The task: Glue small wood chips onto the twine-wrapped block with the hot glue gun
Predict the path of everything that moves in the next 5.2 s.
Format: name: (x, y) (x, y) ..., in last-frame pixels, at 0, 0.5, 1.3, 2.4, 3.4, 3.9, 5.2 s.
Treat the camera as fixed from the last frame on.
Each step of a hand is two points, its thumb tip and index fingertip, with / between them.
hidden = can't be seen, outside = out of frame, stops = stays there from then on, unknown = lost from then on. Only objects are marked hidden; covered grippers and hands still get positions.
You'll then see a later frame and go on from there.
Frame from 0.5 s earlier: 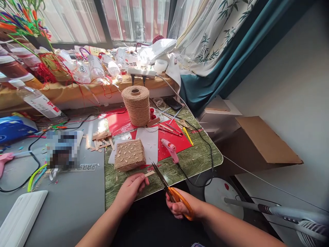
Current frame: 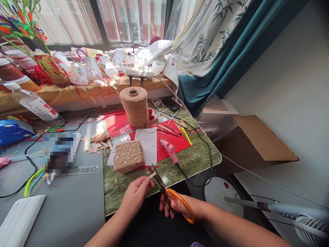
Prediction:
flat wooden craft stick: (151, 176) (155, 181) (152, 181) (145, 183) stops
left hand: (150, 177)/(153, 188) (159, 185)/(158, 202) (156, 185)/(156, 200) (143, 187)/(136, 199) (141, 181)/(137, 191) (141, 181)/(138, 189) (144, 182)/(146, 193)
right hand: (172, 205)/(162, 202) (168, 208)/(162, 203) (160, 209)/(159, 203) (164, 201)/(166, 204) (165, 212)/(164, 205) (168, 212)/(165, 205) (169, 201)/(164, 203)

